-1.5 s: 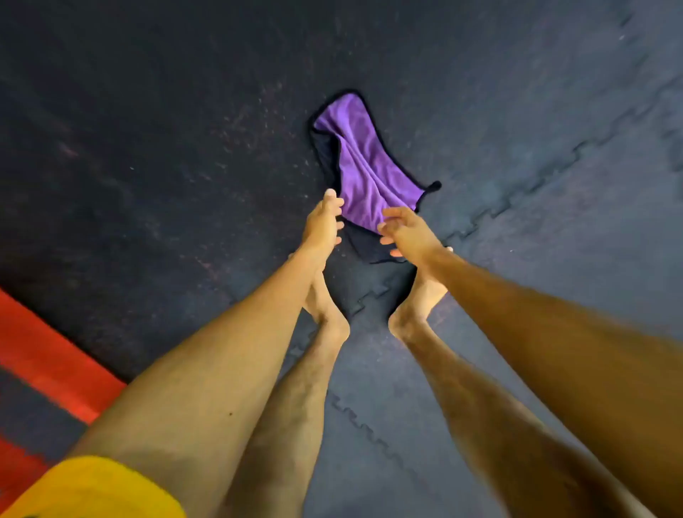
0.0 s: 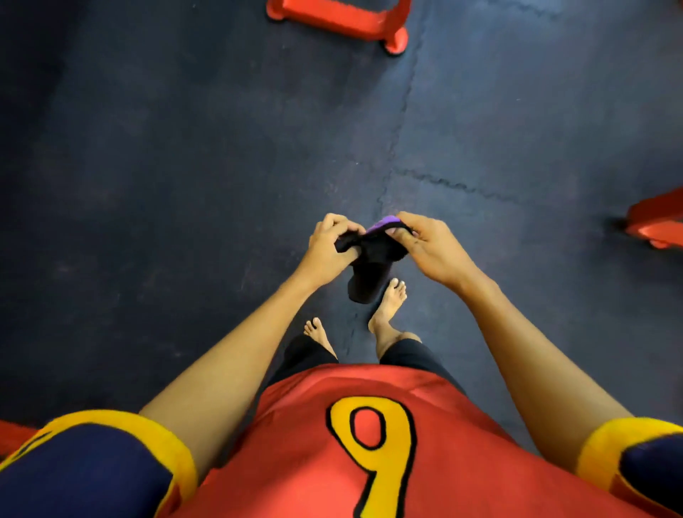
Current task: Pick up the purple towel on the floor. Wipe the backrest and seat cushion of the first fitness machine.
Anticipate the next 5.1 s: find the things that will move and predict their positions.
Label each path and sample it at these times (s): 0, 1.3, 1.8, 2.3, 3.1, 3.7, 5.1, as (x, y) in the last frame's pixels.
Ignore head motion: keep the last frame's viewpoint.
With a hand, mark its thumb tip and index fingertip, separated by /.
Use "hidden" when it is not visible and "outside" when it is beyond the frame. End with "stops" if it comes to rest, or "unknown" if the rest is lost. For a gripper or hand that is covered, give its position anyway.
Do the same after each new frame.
purple towel with black trim: (374, 251) outside outside outside outside outside outside
left hand: (357, 251)/(364, 239) outside outside outside outside outside outside
right hand: (398, 230)/(389, 237) outside outside outside outside outside outside

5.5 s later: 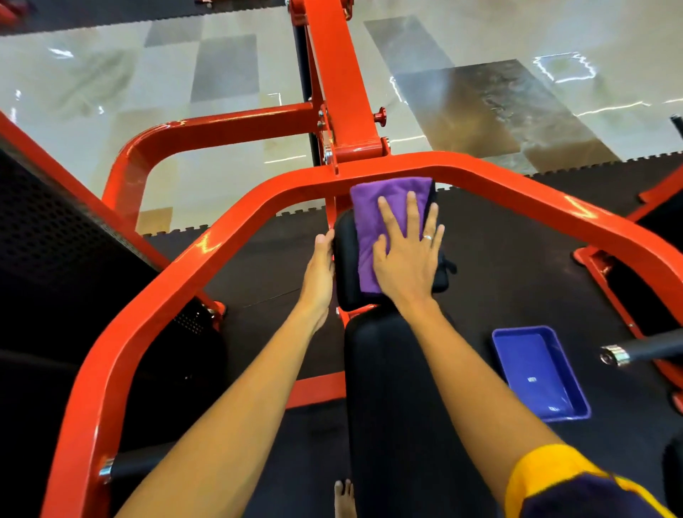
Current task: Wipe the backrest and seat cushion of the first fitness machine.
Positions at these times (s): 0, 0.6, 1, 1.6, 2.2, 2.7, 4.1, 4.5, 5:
purple towel with black trim: (392, 230) (395, 220) (374, 220) (392, 210) (423, 236) (434, 252) (430, 254) (376, 298) (387, 337)
left hand: (325, 238)/(341, 230) (335, 234)/(335, 222) (337, 226)/(337, 216) (345, 209)/(357, 202) (369, 221)/(373, 199) (391, 240)/(401, 204) (389, 237)/(401, 203) (390, 241)/(402, 205) (400, 281)/(423, 254)
right hand: (386, 242)/(391, 202) (382, 219)/(398, 195) (341, 201)/(359, 198) (369, 206)/(386, 191) (408, 233)/(430, 216) (430, 244)/(451, 245) (422, 252)/(447, 245) (371, 301)/(396, 280) (352, 335)/(379, 316)

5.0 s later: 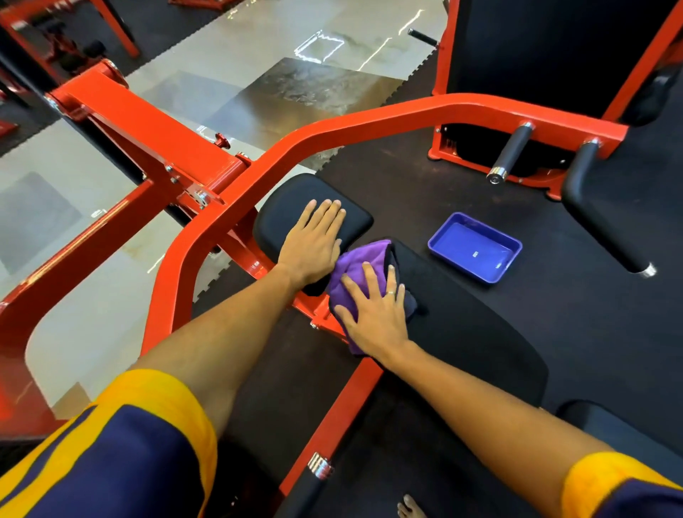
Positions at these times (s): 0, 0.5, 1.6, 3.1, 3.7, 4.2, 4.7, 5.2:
purple towel with black trim: (364, 286) (365, 283) (391, 257) (394, 292) (366, 306) (375, 295) (394, 290) (438, 296)
left hand: (339, 239)/(338, 207) (341, 238)/(338, 205) (344, 239)/(340, 203) (334, 263)/(337, 230) (334, 260)/(337, 228) (333, 261)/(338, 229) (336, 264)/(343, 232) (389, 285)/(392, 252)
right hand: (339, 307)/(346, 278) (343, 305)/(347, 278) (382, 237)/(391, 232) (360, 293)/(392, 270) (336, 327)/(352, 288) (351, 292)/(369, 264) (373, 281)/(389, 256) (431, 276)/(442, 265)

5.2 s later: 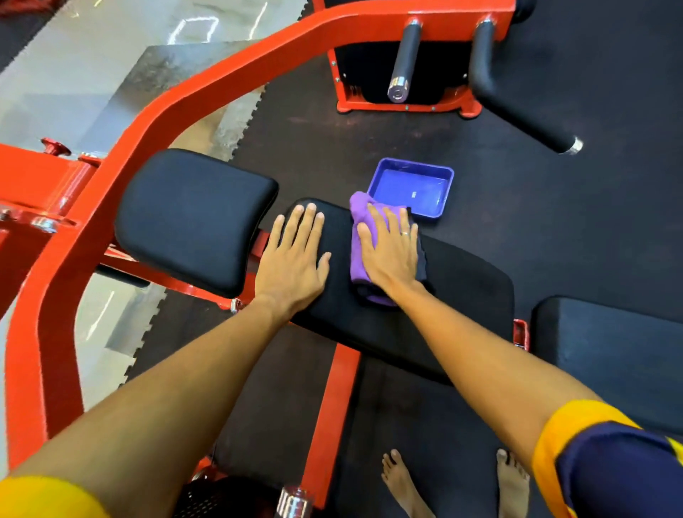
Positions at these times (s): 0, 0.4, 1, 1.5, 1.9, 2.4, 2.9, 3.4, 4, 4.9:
purple towel with black trim: (381, 246) (380, 238) (397, 246) (396, 271) (376, 311) (387, 331) (378, 322) (409, 280) (436, 289) (424, 256)
left hand: (322, 252)/(313, 214) (320, 251)/(312, 213) (319, 250)/(310, 211) (319, 252)/(311, 213) (315, 254)/(311, 217) (318, 277)/(317, 237) (316, 275)/(316, 235) (320, 275)/(317, 237) (341, 270)/(334, 233) (396, 259)/(387, 222)
right hand: (366, 226)/(375, 211) (366, 212)/(371, 216) (389, 224)/(396, 222) (375, 261)/(395, 236) (370, 312)/(380, 279) (366, 377)/(383, 313) (360, 365)/(385, 302) (393, 269)/(409, 241) (424, 278)/(445, 261) (413, 233)/(412, 225)

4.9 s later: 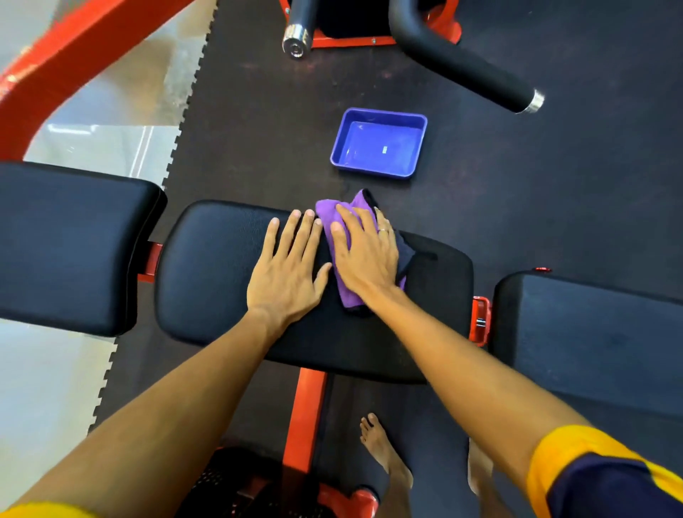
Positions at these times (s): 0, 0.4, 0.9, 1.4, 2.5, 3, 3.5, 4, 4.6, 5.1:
purple towel with black trim: (361, 249) (381, 249) (382, 245) (392, 257) (389, 338) (361, 341) (366, 341) (429, 363) (445, 325) (458, 292)
left hand: (324, 259)/(310, 216) (324, 259)/(311, 216) (325, 258)/(310, 217) (320, 260)/(311, 218) (323, 307)/(321, 265) (324, 305)/(322, 264) (325, 306)/(323, 265) (326, 307)/(322, 266) (372, 276)/(363, 259) (394, 267)/(386, 232)
right hand: (344, 226)/(348, 211) (354, 206)/(358, 221) (353, 214)/(357, 214) (367, 243)/(383, 222) (362, 348)/(384, 308) (345, 391)/(360, 327) (344, 389)/(359, 326) (399, 363)/(425, 323) (439, 312)/(452, 285) (451, 281)/(461, 262)

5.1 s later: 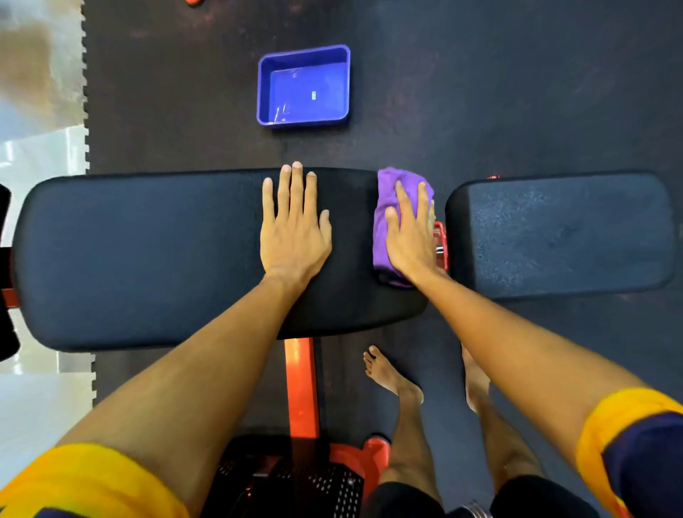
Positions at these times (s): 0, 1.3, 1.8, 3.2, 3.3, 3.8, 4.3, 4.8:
purple towel with black trim: (402, 222) (336, 184) (392, 189) (415, 263) (414, 268) (408, 302) (409, 301) (406, 271)
left hand: (321, 210)/(303, 173) (318, 211)/(301, 170) (319, 210)/(302, 170) (371, 259)/(374, 222) stops
right hand: (391, 212)/(399, 189) (323, 162)/(324, 159) (383, 181)/(388, 168) (417, 248)/(433, 245) (403, 274)/(429, 258) (411, 286)/(433, 298) (410, 285)/(430, 296) (387, 273)/(406, 248)

